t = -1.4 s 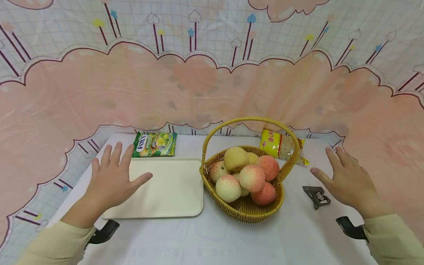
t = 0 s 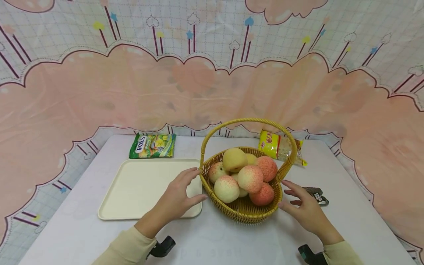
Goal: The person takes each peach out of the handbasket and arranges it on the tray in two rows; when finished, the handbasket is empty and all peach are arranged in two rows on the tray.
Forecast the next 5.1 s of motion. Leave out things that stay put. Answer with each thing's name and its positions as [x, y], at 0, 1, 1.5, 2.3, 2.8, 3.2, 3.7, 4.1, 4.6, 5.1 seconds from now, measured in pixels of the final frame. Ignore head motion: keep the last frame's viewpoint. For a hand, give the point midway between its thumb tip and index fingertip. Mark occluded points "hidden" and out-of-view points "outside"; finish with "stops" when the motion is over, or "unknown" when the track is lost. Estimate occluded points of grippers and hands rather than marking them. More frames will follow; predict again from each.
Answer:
pale peach with pink blush: [227, 189] [227, 188] [227, 188] [218, 184] [215, 185] [212, 184] [188, 177] [180, 172] [185, 164] [190, 162]
left hand: [200, 183] [225, 185] [225, 184] [216, 183] [214, 185] [208, 181] [185, 174] [176, 170] [181, 160] [187, 159]

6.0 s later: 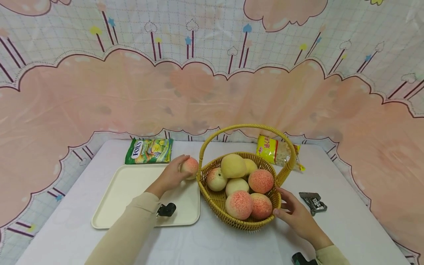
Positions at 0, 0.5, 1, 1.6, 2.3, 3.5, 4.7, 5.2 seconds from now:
pink speckled peach: [239, 205] [239, 205] [239, 205] [239, 205] [239, 205] [239, 205] [233, 197] [208, 196]
left hand: [186, 164] [185, 166] [185, 165] [180, 165] [187, 186] [238, 198] [232, 194] [206, 193]

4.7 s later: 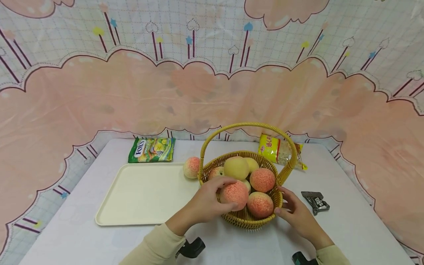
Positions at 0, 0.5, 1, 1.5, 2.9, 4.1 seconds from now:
pink speckled peach: [234, 196] [209, 195] [186, 197] [186, 202] [189, 207] [189, 214]
left hand: [233, 193] [207, 192] [184, 194] [182, 200] [187, 202] [228, 171]

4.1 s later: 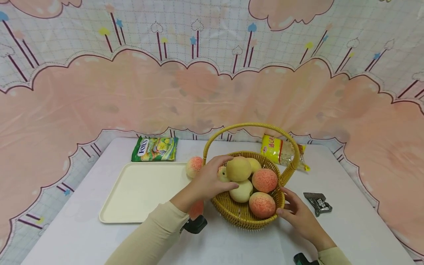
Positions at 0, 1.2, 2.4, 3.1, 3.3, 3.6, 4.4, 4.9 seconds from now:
yellow peach with red tip: [239, 169] [239, 169] [240, 176] [222, 186] [214, 187] [198, 183] [172, 170] [170, 166]
left hand: [231, 171] [236, 166] [237, 174] [219, 184] [210, 184] [194, 180] [169, 167] [167, 164]

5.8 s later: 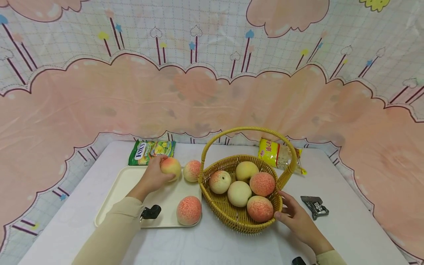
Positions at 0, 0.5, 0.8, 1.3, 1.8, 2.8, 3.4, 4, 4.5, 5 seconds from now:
left hand: [167, 166] [167, 167] [168, 167] [169, 168] [169, 167] [174, 163] [197, 175] [239, 176] [251, 174] [255, 177]

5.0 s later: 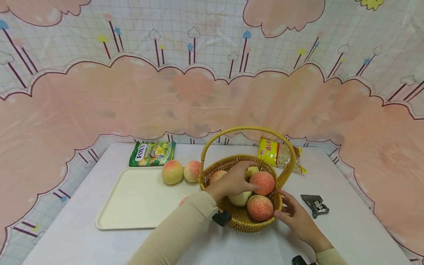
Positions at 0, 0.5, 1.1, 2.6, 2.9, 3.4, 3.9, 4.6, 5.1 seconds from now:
red speckled peach: [262, 183] [262, 183] [263, 183] [262, 181] [258, 186] [244, 195] [215, 191] [181, 184] [170, 188]
left hand: [255, 176] [256, 179] [260, 174] [260, 177] [256, 183] [242, 191] [213, 187] [180, 181] [168, 185]

